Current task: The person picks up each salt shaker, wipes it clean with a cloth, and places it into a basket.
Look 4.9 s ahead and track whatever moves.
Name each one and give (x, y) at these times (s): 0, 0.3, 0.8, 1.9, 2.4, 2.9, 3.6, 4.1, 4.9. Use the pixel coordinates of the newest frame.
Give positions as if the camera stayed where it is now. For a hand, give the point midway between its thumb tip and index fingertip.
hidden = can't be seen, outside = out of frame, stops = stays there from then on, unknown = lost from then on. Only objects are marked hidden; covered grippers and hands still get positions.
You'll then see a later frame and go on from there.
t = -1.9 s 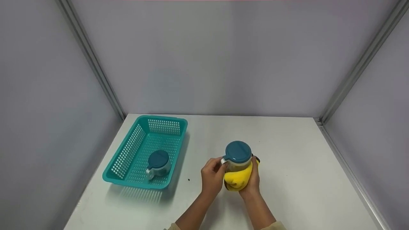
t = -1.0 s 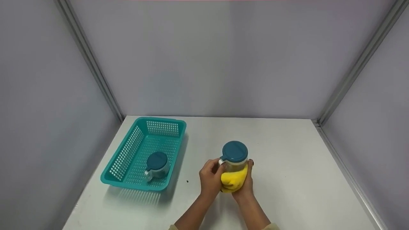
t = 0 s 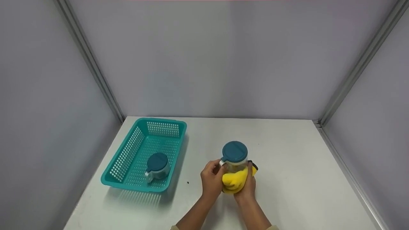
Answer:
right hand: (246, 161) (246, 160) (247, 159) (255, 158) (257, 159) (254, 161) (252, 161) (246, 161) (248, 165)

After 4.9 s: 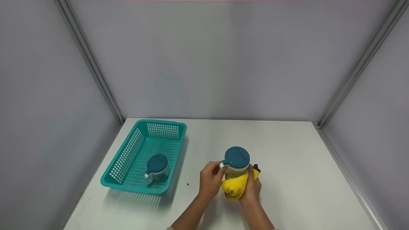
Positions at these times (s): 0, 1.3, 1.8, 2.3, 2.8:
clear shaker with teal lid: (236, 162) (229, 162) (216, 160) (189, 150) (161, 148)
yellow and black cloth: (238, 184) (250, 176) (257, 177) (263, 179) (267, 185)
left hand: (224, 166) (217, 165) (203, 161) (175, 154) (148, 152)
right hand: (248, 166) (259, 163) (266, 165) (270, 167) (270, 168)

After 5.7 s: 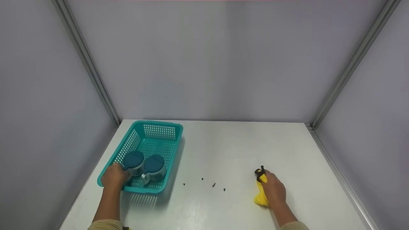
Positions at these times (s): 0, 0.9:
left hand: (124, 174) (130, 159)

